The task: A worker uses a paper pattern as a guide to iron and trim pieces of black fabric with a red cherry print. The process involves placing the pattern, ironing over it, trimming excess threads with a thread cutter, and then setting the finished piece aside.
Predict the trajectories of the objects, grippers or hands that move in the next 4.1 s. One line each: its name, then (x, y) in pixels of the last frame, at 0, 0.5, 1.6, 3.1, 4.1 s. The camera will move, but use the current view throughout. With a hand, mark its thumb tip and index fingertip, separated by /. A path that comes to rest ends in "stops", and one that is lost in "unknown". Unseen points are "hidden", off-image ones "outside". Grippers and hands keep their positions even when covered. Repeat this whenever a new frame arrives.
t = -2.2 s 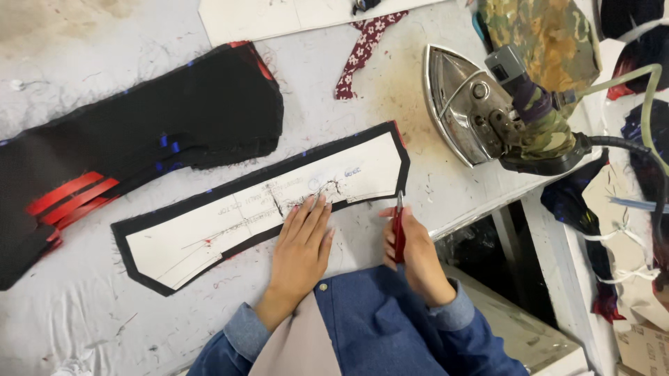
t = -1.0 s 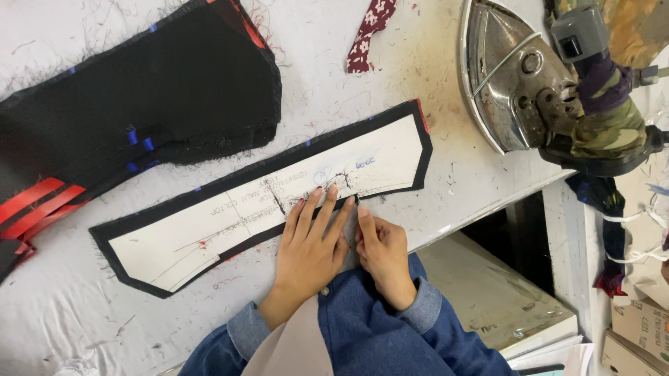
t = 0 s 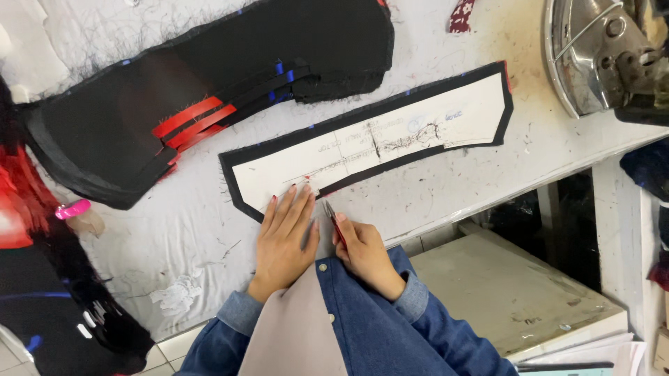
red thread cutter: (336, 226) (326, 215) (323, 213) (262, 222) (262, 222)
steam iron with camouflage-wrapped handle: (617, 57) (617, 57) (617, 57) (617, 57) (499, 164)
left hand: (316, 225)/(315, 200) (315, 223)/(304, 195) (316, 224)/(311, 197) (428, 162)/(418, 149) (421, 150)/(408, 150)
right hand: (341, 219)/(334, 248) (329, 212)/(322, 242) (324, 209)/(323, 234) (443, 145)/(445, 144) (509, 213)/(491, 184)

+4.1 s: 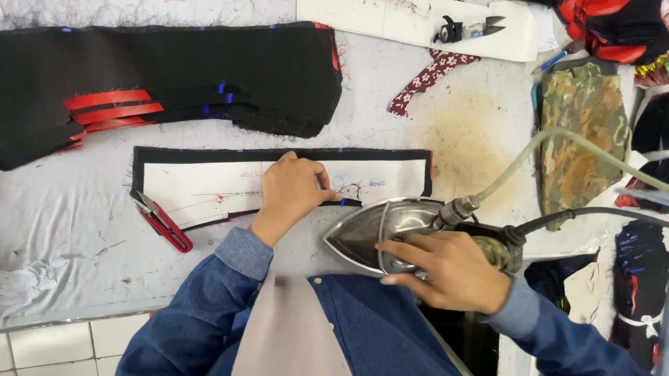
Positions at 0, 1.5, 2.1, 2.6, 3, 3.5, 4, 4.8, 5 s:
white paper pattern: (261, 186) (261, 186) (261, 186) (261, 186) (261, 186) (261, 186) (261, 186) (286, 180) (321, 248)
steam iron with camouflage-wrapped handle: (408, 238) (348, 221) (406, 216) (326, 235) (281, 221) (303, 215) (472, 199) (512, 179) (512, 179)
left hand: (339, 203)/(326, 200) (252, 196)/(250, 198) (235, 222)/(227, 220) (229, 215)/(219, 212) (182, 195)/(180, 183) (198, 217)/(201, 193) (181, 231)/(189, 194) (153, 227)/(138, 226) (145, 209)/(129, 188)
right hand: (385, 284)/(380, 252) (310, 261)/(314, 230) (382, 244)/(385, 217) (288, 287)/(295, 248) (238, 268)/(244, 232) (264, 257)/(275, 225) (482, 185)/(497, 182) (369, 194)/(364, 186) (365, 254)/(351, 234)

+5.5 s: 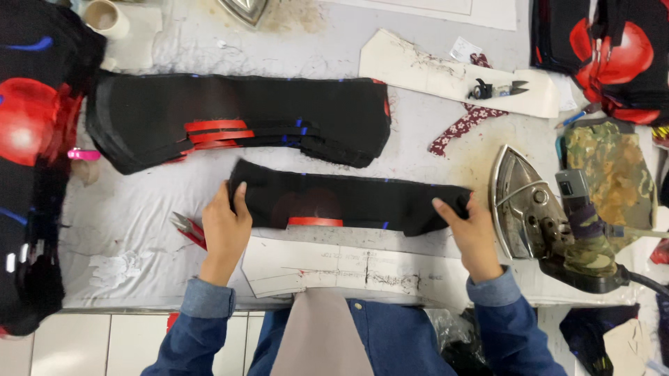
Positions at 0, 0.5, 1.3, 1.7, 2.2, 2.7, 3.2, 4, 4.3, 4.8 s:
black cherry-print fabric piece: (347, 203) (241, 107) stops
black cherry-print fabric piece: hidden hidden outside outside outside (2, 166) outside (90, 353) (98, 348) (106, 362)
small pink tool: (84, 155) (84, 155) (81, 159) (86, 170) stops
small white sticker: hidden hidden outside outside outside (19, 240) (28, 261) (56, 325) hidden hidden
left hand: (244, 190)/(241, 202) (115, 119)/(74, 98) outside outside outside outside outside (73, 342)/(96, 333) (101, 338)/(109, 345) (102, 342)/(102, 363)
right hand: (434, 205)/(443, 199) (367, 126)/(391, 114) (79, 171)/(86, 159) outside/(10, 240) (5, 232)/(13, 228) (12, 243)/(42, 242) outside (87, 314)/(55, 320) (96, 337)/(73, 324) (102, 346)/(90, 328)

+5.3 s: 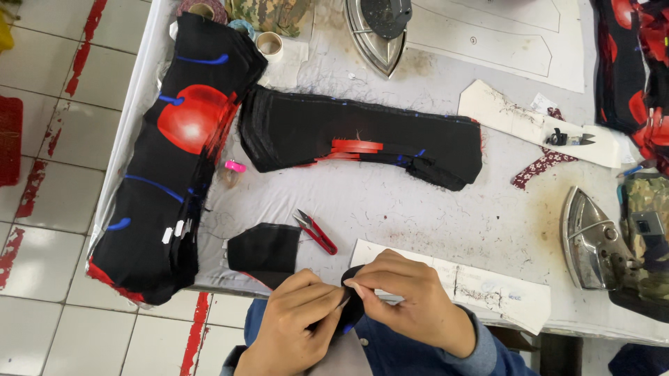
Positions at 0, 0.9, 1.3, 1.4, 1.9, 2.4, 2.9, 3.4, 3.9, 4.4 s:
black cherry-print fabric piece: (343, 315) (328, 321) (323, 323) (314, 323) (241, 325) outside (350, 335) (472, 221) (444, 241) (456, 225)
small white sticker: hidden (346, 283) (340, 277) (337, 281) (297, 244) hidden hidden hidden hidden hidden
left hand: (343, 300)/(345, 311) (350, 299)/(322, 327) (345, 297)/(324, 318) (342, 300)/(313, 321) outside outside (272, 342)/(290, 329) (368, 226)/(403, 215) (369, 221)/(348, 223) (359, 198)/(358, 202)
right hand: (357, 291)/(348, 289) (356, 280)/(347, 293) (348, 280)/(348, 288) (347, 281)/(344, 290) (306, 247)/(310, 257) (241, 283)/(248, 266) (442, 341)/(433, 324) (601, 285)/(584, 259) (538, 252)/(556, 255) (563, 238)/(562, 253)

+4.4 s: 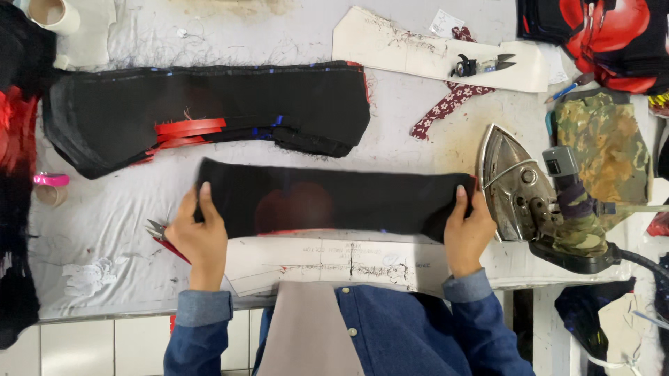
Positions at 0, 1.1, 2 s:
left hand: (204, 190)/(205, 195) (206, 191)/(198, 202) (253, 268)/(220, 256)
right hand: (463, 193)/(465, 210) (452, 194)/(454, 206) (440, 274)/(471, 265)

